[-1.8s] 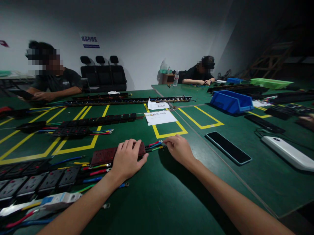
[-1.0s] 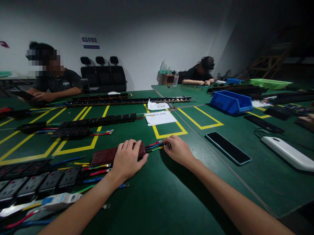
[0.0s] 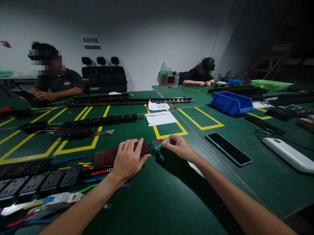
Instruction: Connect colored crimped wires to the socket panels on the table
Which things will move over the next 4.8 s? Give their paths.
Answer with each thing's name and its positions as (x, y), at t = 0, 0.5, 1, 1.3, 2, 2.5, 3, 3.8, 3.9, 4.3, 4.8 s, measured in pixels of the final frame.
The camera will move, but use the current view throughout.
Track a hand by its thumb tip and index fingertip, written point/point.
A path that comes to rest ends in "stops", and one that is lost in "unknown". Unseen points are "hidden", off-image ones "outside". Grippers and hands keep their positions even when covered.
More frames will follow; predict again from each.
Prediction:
right hand: (162, 143)/(168, 147) (162, 142)/(169, 152) (161, 143)/(167, 157) (161, 143)/(168, 156) (162, 140)/(165, 141) (165, 140)/(163, 137) (166, 139)/(163, 141) (165, 142)/(162, 142) (164, 142)/(161, 143) (163, 140)/(162, 143) (163, 140)/(163, 138)

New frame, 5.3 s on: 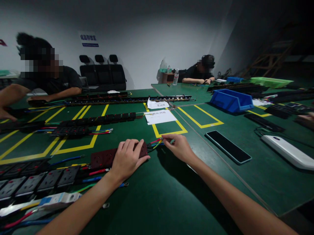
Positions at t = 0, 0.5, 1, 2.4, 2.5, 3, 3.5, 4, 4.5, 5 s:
right hand: (164, 140)/(160, 138) (164, 140)/(161, 137) (162, 140)/(160, 138) (168, 136)/(164, 138) (169, 136)/(165, 138) (165, 138)/(165, 140) (165, 138)/(165, 142) (164, 141)/(165, 145) (165, 146)/(166, 145) (164, 145)/(165, 146)

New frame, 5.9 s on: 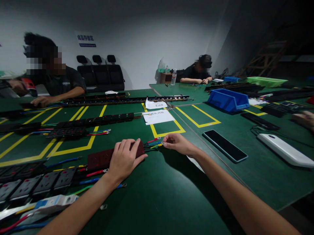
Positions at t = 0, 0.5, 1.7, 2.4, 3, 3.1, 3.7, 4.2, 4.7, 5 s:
right hand: (161, 145)/(164, 144) (162, 146)/(165, 145) (163, 145)/(164, 146) (161, 139)/(162, 144) (162, 138)/(163, 144) (162, 138)/(161, 140) (160, 139)/(162, 143) (161, 137)/(162, 141) (161, 137)/(161, 141) (159, 137)/(157, 142)

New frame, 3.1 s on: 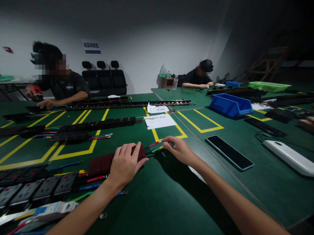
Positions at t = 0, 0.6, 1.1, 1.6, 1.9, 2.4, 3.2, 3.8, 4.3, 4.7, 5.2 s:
right hand: (164, 143)/(163, 145) (162, 144)/(164, 148) (163, 142)/(164, 146) (163, 142)/(163, 147) (161, 143)/(159, 148) (163, 144)/(163, 151) (160, 151)/(158, 148) (169, 150)/(158, 149) (173, 145)/(165, 150) (171, 148)/(163, 154) (171, 148)/(164, 154)

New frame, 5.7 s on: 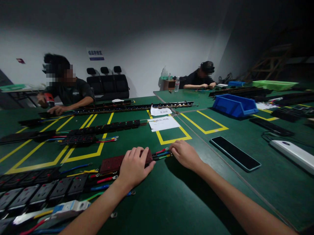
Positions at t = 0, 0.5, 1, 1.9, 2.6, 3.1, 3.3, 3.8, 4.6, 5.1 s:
right hand: (172, 147)/(171, 152) (166, 150)/(172, 154) (166, 151)/(173, 154) (166, 151)/(173, 154) (166, 151)/(174, 154) (166, 151)/(173, 154) (166, 151)/(172, 153) (166, 147)/(172, 152) (168, 142)/(170, 147) (168, 141)/(168, 145)

